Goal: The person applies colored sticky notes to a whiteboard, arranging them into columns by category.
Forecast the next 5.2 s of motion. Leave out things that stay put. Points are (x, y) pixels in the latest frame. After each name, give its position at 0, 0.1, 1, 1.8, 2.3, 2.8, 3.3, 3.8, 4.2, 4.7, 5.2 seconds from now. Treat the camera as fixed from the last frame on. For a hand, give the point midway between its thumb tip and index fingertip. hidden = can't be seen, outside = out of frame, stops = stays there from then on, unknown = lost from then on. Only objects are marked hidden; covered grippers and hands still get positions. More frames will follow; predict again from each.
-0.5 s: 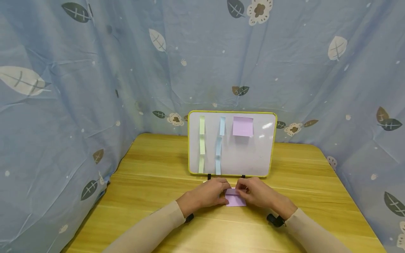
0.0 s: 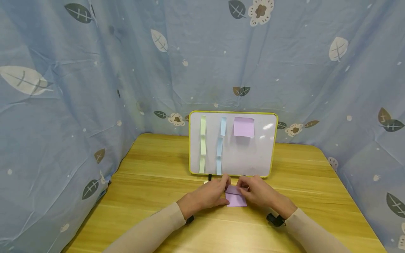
purple square sticky note: (235, 190) (235, 190) (236, 189) (237, 188) (237, 186) (237, 183) (238, 178) (241, 161) (243, 152) (243, 149) (242, 147)
left hand: (228, 194) (228, 195) (229, 202) (230, 202) (230, 202) (229, 202) (229, 202) (230, 203) (231, 201) (232, 177) (230, 147)
right hand: (236, 191) (236, 190) (236, 189) (236, 188) (236, 185) (237, 180) (241, 174) (246, 162) (249, 158) (247, 157) (245, 155)

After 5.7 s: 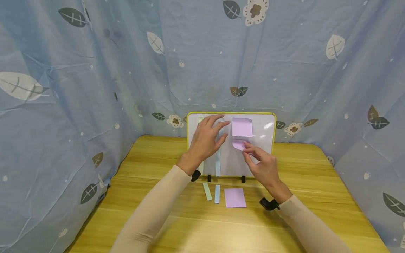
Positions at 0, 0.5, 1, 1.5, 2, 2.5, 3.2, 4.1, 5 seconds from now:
right hand: (242, 154) (241, 152) (241, 153) (240, 153) (238, 154) (233, 153) (233, 155) (243, 155) (246, 153)

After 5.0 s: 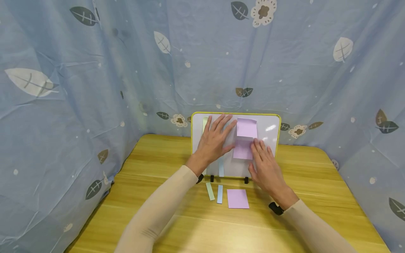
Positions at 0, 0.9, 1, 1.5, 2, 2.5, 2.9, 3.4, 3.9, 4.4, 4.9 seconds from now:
left hand: (233, 134) (231, 160) (231, 163) (230, 178) (229, 192) (228, 200) (227, 203) stops
right hand: (251, 154) (252, 158) (251, 159) (245, 165) (241, 171) (239, 178) (237, 184) (237, 196) (236, 202) stops

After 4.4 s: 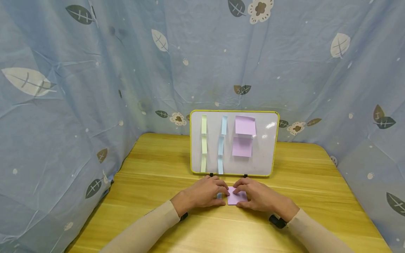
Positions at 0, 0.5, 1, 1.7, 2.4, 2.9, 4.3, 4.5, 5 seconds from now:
purple square sticky note: (237, 195) (237, 193) (237, 192) (236, 189) (237, 187) (239, 185) (249, 173) (250, 169) (246, 163)
right hand: (235, 200) (237, 198) (235, 195) (236, 191) (238, 186) (239, 183) (250, 172) (252, 169) (250, 167)

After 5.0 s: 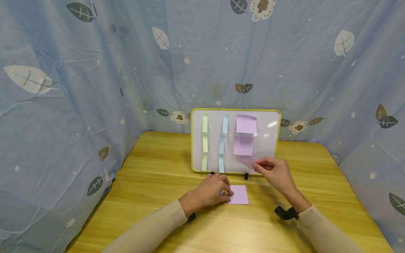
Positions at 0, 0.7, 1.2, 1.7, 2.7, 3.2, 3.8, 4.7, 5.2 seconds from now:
purple square sticky note: (247, 162) (242, 162) (242, 162) (241, 162) (240, 164) (240, 165) stops
left hand: (230, 198) (230, 191) (228, 173) (228, 171) (234, 172) (232, 173) stops
right hand: (251, 166) (247, 167) (247, 167) (245, 167) (243, 169) (240, 172) (236, 174) (236, 175) (241, 176)

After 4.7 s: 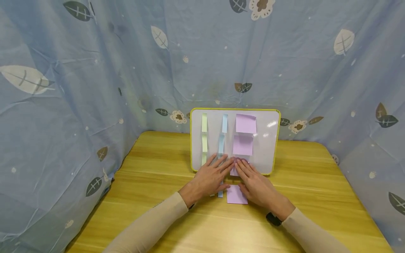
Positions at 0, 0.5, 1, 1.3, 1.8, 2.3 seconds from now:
right hand: (236, 175) (240, 176) (244, 176) (247, 176) stops

